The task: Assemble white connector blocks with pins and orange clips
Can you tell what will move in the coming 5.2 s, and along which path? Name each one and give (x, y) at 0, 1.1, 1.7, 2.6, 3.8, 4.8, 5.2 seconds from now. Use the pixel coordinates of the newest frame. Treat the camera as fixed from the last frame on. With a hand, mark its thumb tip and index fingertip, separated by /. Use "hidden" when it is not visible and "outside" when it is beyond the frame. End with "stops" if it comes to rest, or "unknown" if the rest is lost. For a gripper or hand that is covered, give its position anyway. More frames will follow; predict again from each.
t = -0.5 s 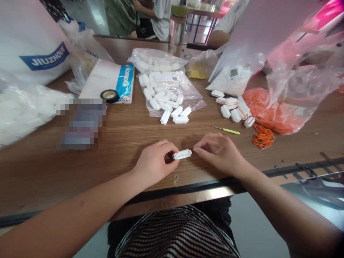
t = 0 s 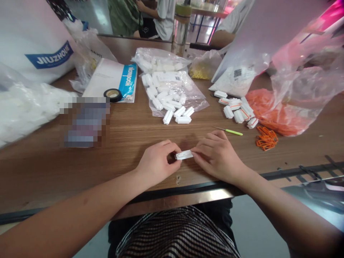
right hand: (195, 153)/(194, 156) (225, 144)/(225, 147) (196, 153)/(196, 155) (223, 139)/(223, 142) (227, 147)/(230, 153) (233, 145)/(235, 150) (231, 152)/(228, 154)

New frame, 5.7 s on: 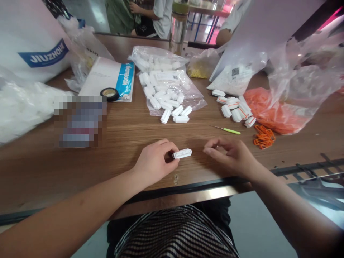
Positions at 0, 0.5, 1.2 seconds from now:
right hand: (208, 149)/(208, 151) (193, 152)/(193, 154) (192, 152)/(192, 154)

